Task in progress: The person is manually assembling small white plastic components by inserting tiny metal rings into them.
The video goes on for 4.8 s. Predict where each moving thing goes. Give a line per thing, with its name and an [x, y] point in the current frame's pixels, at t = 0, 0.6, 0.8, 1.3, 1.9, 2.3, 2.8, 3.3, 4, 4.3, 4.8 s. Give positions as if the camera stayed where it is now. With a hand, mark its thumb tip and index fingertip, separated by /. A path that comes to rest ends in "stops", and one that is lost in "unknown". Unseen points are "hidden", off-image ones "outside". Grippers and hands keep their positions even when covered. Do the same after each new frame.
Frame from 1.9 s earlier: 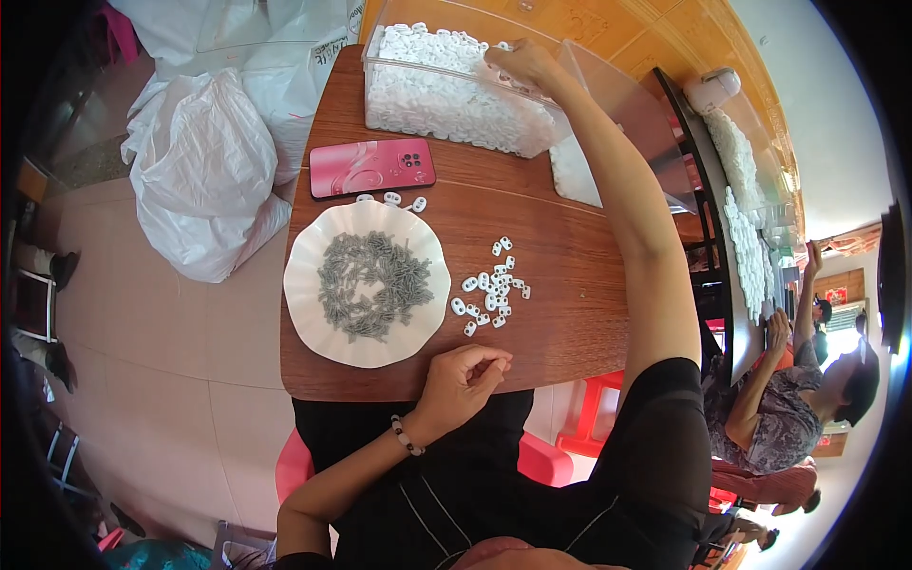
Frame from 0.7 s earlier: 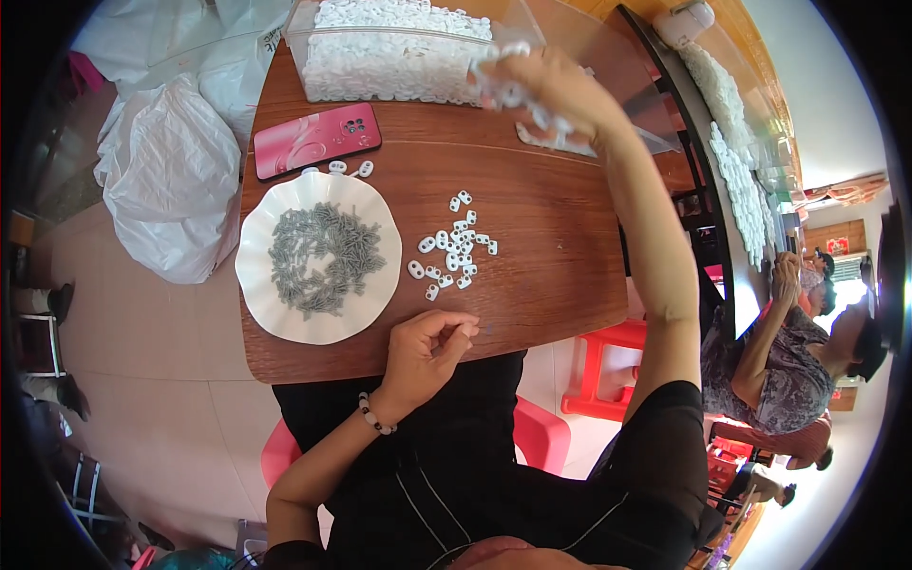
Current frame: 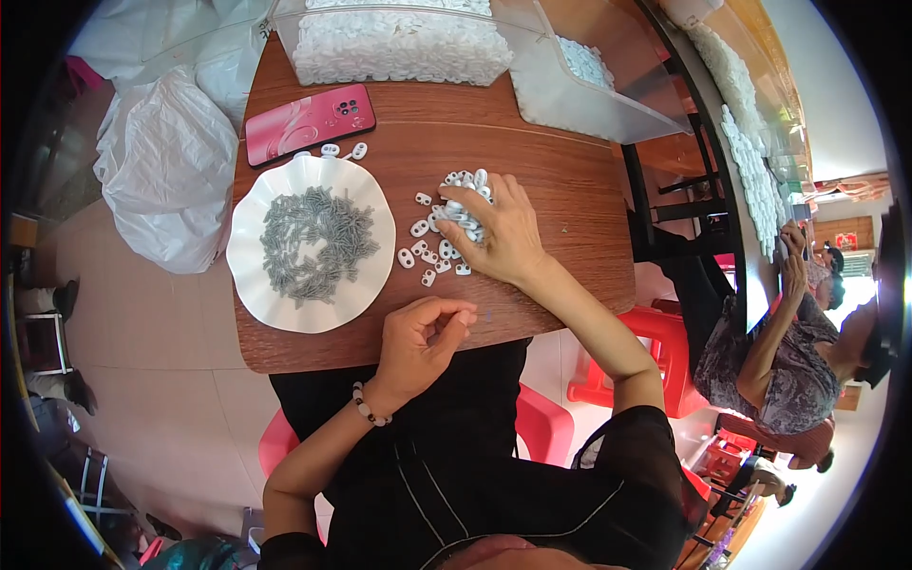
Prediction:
handful of white plastic pieces: [467, 207] [486, 227] stops
white oval two-hole shell: hidden hidden hidden hidden hidden [473, 224] [480, 303] [476, 314] [455, 310] [438, 321] [391, 353]
right hand: [449, 226]/[454, 197] [512, 193]/[460, 184] [507, 174]/[469, 174] [494, 191]/[481, 163] [501, 206]/[488, 192] [481, 235]/[470, 217] [491, 312]/[476, 289] [485, 303]/[469, 312] [460, 321]/[460, 322] [445, 251]/[448, 247] [359, 185]/[347, 181]

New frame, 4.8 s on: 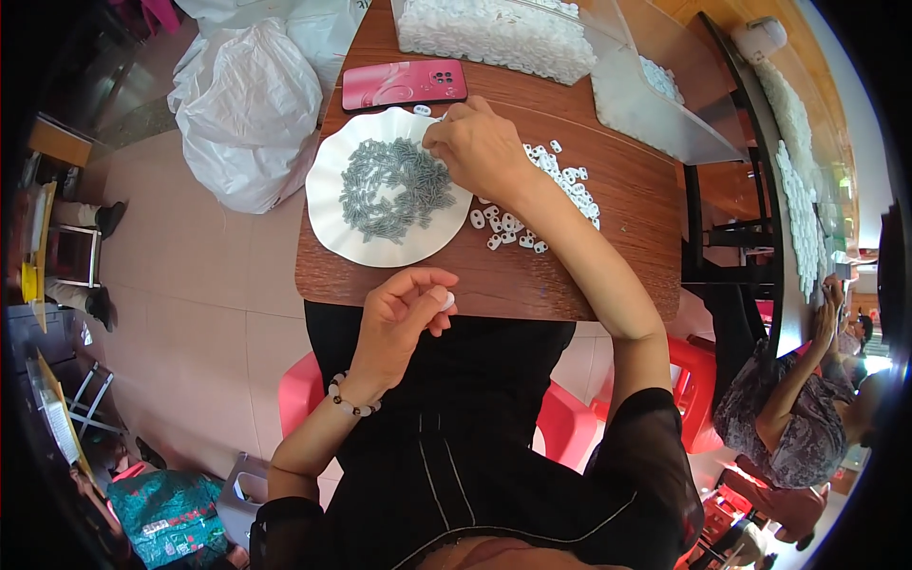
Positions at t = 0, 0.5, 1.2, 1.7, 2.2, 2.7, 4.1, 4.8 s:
white oval two-hole shell: [447, 301] [409, 267] [488, 338] [483, 324] [479, 320] [480, 320] [506, 306] hidden
white two-hole plastic insert: hidden hidden hidden [584, 172] [578, 175] [584, 173] [523, 291] [522, 304]
tiny metal spring: hidden hidden [490, 323] [489, 314] hidden hidden [515, 297] [515, 304]
left hand: [443, 290]/[454, 283] [399, 251]/[417, 260] [485, 324]/[490, 328] [480, 313]/[485, 315] [477, 308]/[482, 310] [478, 308]/[483, 311] [509, 298]/[508, 298] [509, 305]/[507, 304]
right hand: [445, 146]/[434, 140] [456, 181]/[451, 176] [503, 325]/[512, 317] [604, 177]/[595, 161] [591, 178]/[590, 169] [591, 181]/[595, 175] [534, 291]/[529, 292] [531, 303]/[532, 308]

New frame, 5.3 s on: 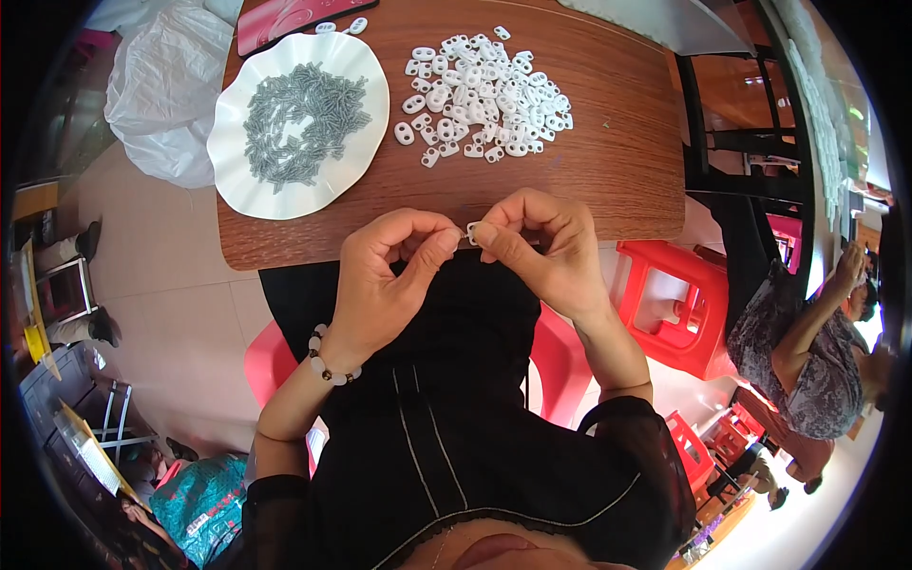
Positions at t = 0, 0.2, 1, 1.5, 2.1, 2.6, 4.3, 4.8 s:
white oval two-hole shell: hidden hidden hidden [447, 237] [438, 220] [441, 220] [447, 222] [448, 222]
left hand: [453, 238]/[453, 236] [453, 237]/[453, 235] [451, 237]/[450, 236] [439, 225]/[455, 224] [421, 219]/[440, 205] [422, 220]/[441, 209] [428, 223]/[446, 213] [430, 224]/[447, 212]

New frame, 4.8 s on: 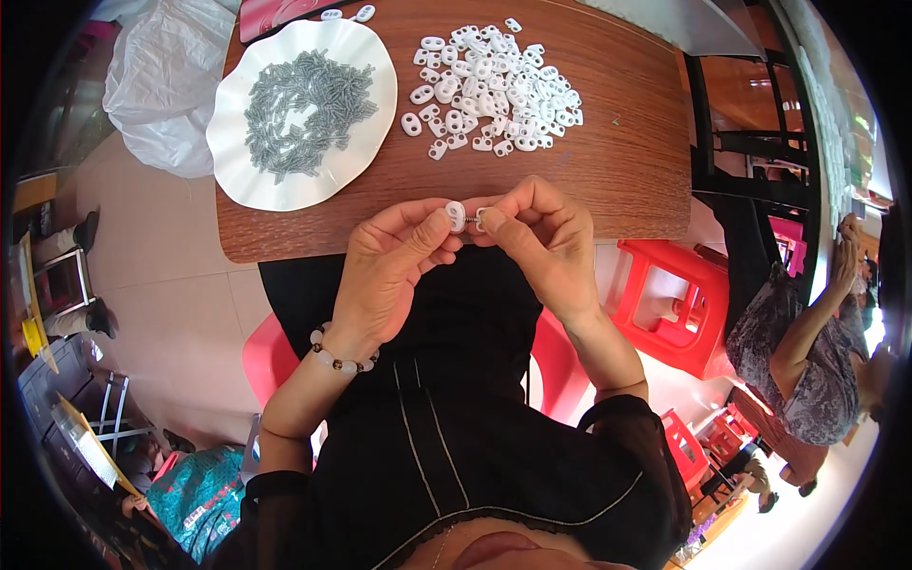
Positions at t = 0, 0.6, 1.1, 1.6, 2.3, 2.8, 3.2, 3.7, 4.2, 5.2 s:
white oval two-hole shell: [455, 217] [452, 220] [465, 232] [476, 246] [479, 251] [478, 257] [477, 266] [484, 276] [487, 284] [451, 234]
white two-hole plastic insert: [482, 219] [476, 224] [477, 241] [485, 258] [485, 264] [484, 271] [482, 280] [485, 289] hidden hidden
left hand: [436, 219]/[453, 206] [439, 226]/[449, 209] [449, 238]/[462, 224] [458, 247]/[471, 242] [464, 253]/[476, 250] [469, 262]/[482, 259] [468, 266]/[475, 275] [472, 279]/[483, 275] [467, 286]/[475, 285] [422, 223]/[430, 223]
right hand: [492, 216]/[490, 221] [482, 226]/[484, 229] [477, 248]/[475, 225] [483, 275]/[452, 224] [480, 282]/[457, 233] [478, 293]/[454, 235] [477, 302]/[449, 243] [476, 309]/[455, 255] [466, 298]/[452, 260] [467, 266]/[464, 223]

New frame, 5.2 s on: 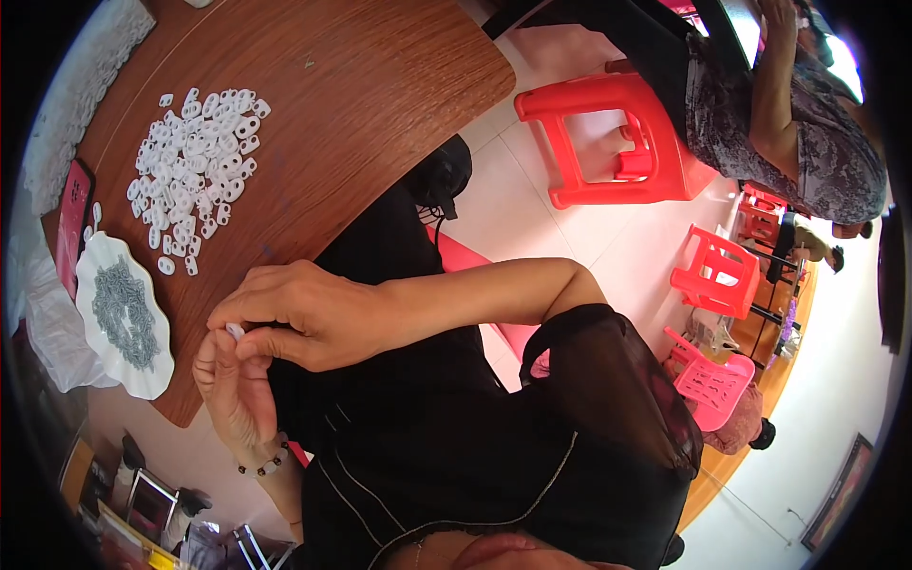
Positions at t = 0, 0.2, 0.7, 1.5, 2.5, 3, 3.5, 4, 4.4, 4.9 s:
white oval two-hole shell: [235, 331] [237, 330] [238, 327] [254, 310] [265, 253] [273, 242] [270, 246] [272, 244] [266, 239] [234, 238]
white two-hole plastic insert: hidden hidden hidden [261, 310] [271, 252] [278, 240] [275, 244] [277, 244] [272, 240] [238, 237]
left hand: [219, 337]/[230, 325] [218, 339]/[231, 318] [220, 339]/[233, 318] [241, 323]/[258, 302] [252, 263]/[273, 251] [257, 255]/[276, 241] [255, 254]/[270, 238] [257, 253]/[274, 237] [250, 248]/[268, 233] [222, 259]/[243, 239]
right hand: [251, 357]/[221, 329] [252, 357]/[225, 330] [255, 357]/[231, 335] [261, 324]/[227, 307] [265, 270]/[236, 243] [277, 258]/[248, 234] [275, 264]/[240, 233] [279, 263]/[243, 230] [275, 263]/[236, 214] [241, 246]/[219, 224]

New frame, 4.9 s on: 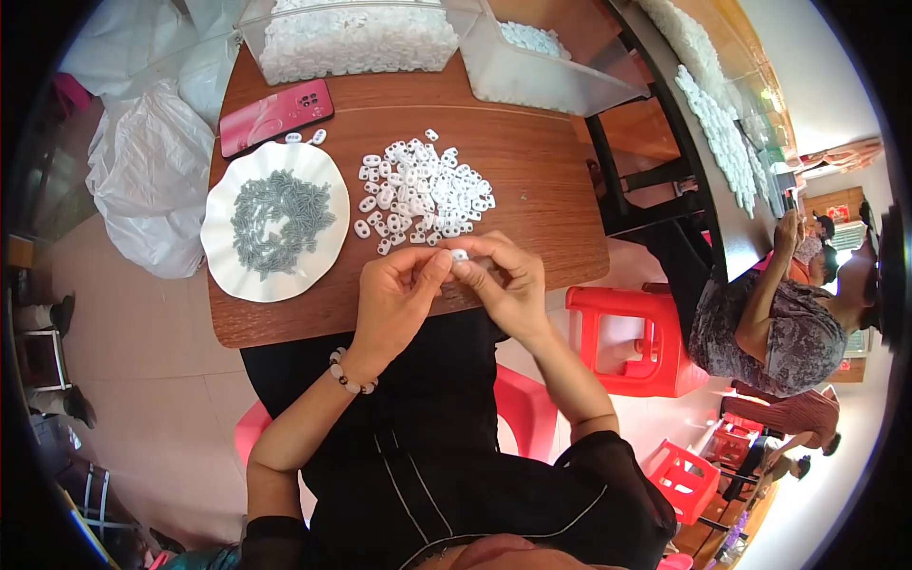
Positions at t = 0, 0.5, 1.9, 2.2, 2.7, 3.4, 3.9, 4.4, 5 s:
white two-hole plastic insert: hidden hidden [445, 262] [434, 261] [413, 259] [347, 241] [304, 219] [281, 218] [289, 212]
tiny metal spring: hidden hidden hidden hidden hidden [277, 228] [266, 213] [271, 216] [268, 203]
left hand: [450, 259]/[455, 260] [426, 266]/[437, 273] [334, 240]/[332, 227] [282, 228]/[276, 221] [265, 210]/[264, 214] [271, 233]/[265, 224] [257, 218]/[253, 215] [265, 223]/[259, 216] [261, 207]/[267, 212]
right hand: [459, 262]/[455, 240] [522, 63]/[523, 54] [450, 254]/[444, 251] [437, 258]/[431, 253] [417, 256]/[406, 247] [354, 243]/[348, 237] [312, 220]/[306, 218] [287, 217]/[289, 220] [290, 217]/[296, 218]

